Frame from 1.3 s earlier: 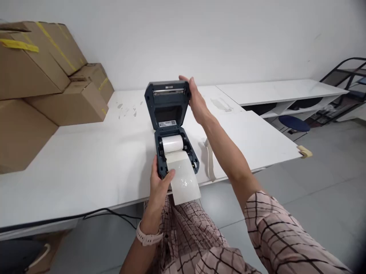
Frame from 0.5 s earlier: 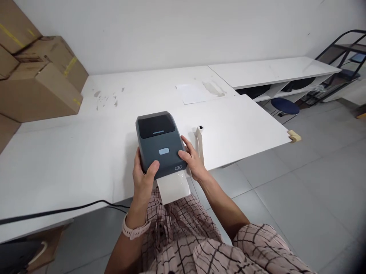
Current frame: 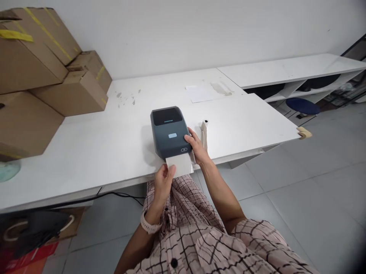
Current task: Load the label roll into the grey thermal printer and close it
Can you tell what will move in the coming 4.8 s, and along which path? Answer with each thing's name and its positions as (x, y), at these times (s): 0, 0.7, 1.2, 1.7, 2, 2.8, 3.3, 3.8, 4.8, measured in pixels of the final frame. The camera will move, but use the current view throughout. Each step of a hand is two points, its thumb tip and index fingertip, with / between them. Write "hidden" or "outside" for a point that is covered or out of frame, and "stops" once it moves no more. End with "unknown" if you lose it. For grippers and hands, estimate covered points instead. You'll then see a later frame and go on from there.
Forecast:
grey thermal printer: (170, 133) (168, 131) (171, 132) (168, 123) stops
wide white label roll: (168, 129) (168, 129) (168, 129) (168, 129) (168, 129) (188, 109) (186, 113) stops
narrow white label roll: (205, 126) (205, 126) (205, 126) (205, 126) (205, 126) (205, 126) (203, 126) (167, 130) (169, 133)
left hand: (175, 165)/(173, 171) (160, 156)/(152, 146) (155, 154)/(151, 140) (158, 135)/(153, 125) (158, 136)/(155, 127) (158, 135)/(154, 126) (158, 135)/(154, 126) (158, 135)/(154, 126) (163, 130)/(150, 123)
right hand: (184, 135)/(185, 128) (168, 141)/(161, 133) (191, 146)/(192, 132) (166, 80)/(173, 56) (158, 115)/(151, 101) (189, 115)/(183, 95) (204, 129)/(199, 122) (166, 133)/(158, 130) (163, 174)/(157, 153)

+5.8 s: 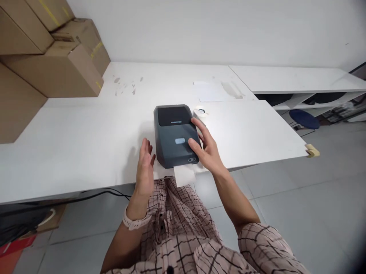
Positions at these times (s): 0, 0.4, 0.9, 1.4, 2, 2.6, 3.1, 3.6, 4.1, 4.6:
grey thermal printer: (176, 136) (177, 135) (176, 135) (177, 136) (177, 136) (174, 122) (174, 120) (172, 123) (172, 124) (176, 128)
wide white label roll: (201, 115) (201, 115) (201, 115) (201, 115) (201, 115) (201, 115) (201, 115) (201, 115) (201, 115) (182, 114)
narrow white label roll: (174, 136) (174, 136) (174, 136) (174, 136) (174, 136) (174, 136) (174, 137) (221, 127) (215, 129) (215, 129)
left hand: (146, 150)/(145, 137) (166, 149)/(159, 134) (173, 169)/(171, 186) (184, 176)/(179, 187) (159, 156)/(154, 138) (166, 134)/(157, 118) (162, 136)/(154, 114) (162, 135)/(156, 115) (162, 133)/(150, 115) (163, 134)/(152, 115)
right hand: (193, 137)/(193, 115) (191, 144)/(196, 130) (192, 144)/(195, 130) (188, 142)/(198, 121) (193, 142)/(199, 121) (191, 90)/(193, 69) (176, 141)/(166, 137) (219, 133)/(219, 125) (208, 122)/(203, 105) (189, 115)/(183, 103)

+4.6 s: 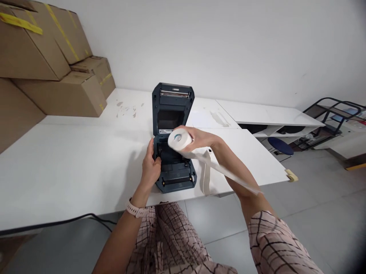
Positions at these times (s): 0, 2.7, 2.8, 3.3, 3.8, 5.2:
grey thermal printer: (173, 152) (174, 160) (173, 160) (174, 160) (173, 160) (174, 151)
wide white label roll: (180, 141) hidden hidden hidden hidden (170, 153)
left hand: (160, 157)/(152, 139) (160, 171)/(154, 156) (162, 171)/(157, 157) (160, 180)/(152, 168) (181, 207)/(180, 204) (160, 155)/(150, 138)
right hand: (187, 143)/(181, 131) (190, 163)/(189, 150) (190, 165)/(188, 152) (188, 166)/(190, 152) (189, 166)/(189, 152) (194, 126)/(201, 108)

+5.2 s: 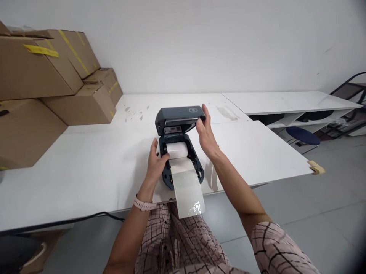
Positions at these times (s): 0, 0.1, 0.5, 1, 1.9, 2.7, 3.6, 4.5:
grey thermal printer: (180, 148) (179, 145) (177, 142) (178, 141) (179, 140) (176, 144) (178, 140) (178, 142)
wide white label roll: (177, 150) (177, 150) (177, 150) (177, 150) (175, 152) (202, 140) stops
narrow white label roll: (216, 150) (216, 150) (216, 150) (216, 150) (216, 150) (216, 150) (176, 152) (179, 156)
left hand: (167, 152)/(157, 137) (169, 156)/(161, 140) (166, 158)/(161, 146) (166, 158)/(161, 146) (166, 157)/(161, 146) (166, 156)/(160, 146) (166, 157)/(161, 146) (172, 155)/(162, 141)
right hand: (197, 121)/(203, 102) (193, 109)/(200, 91) (179, 113)/(182, 92) (181, 116)/(184, 96) (175, 160)/(158, 139) (205, 143)/(195, 126) (179, 155)/(170, 150) (188, 202)/(176, 178)

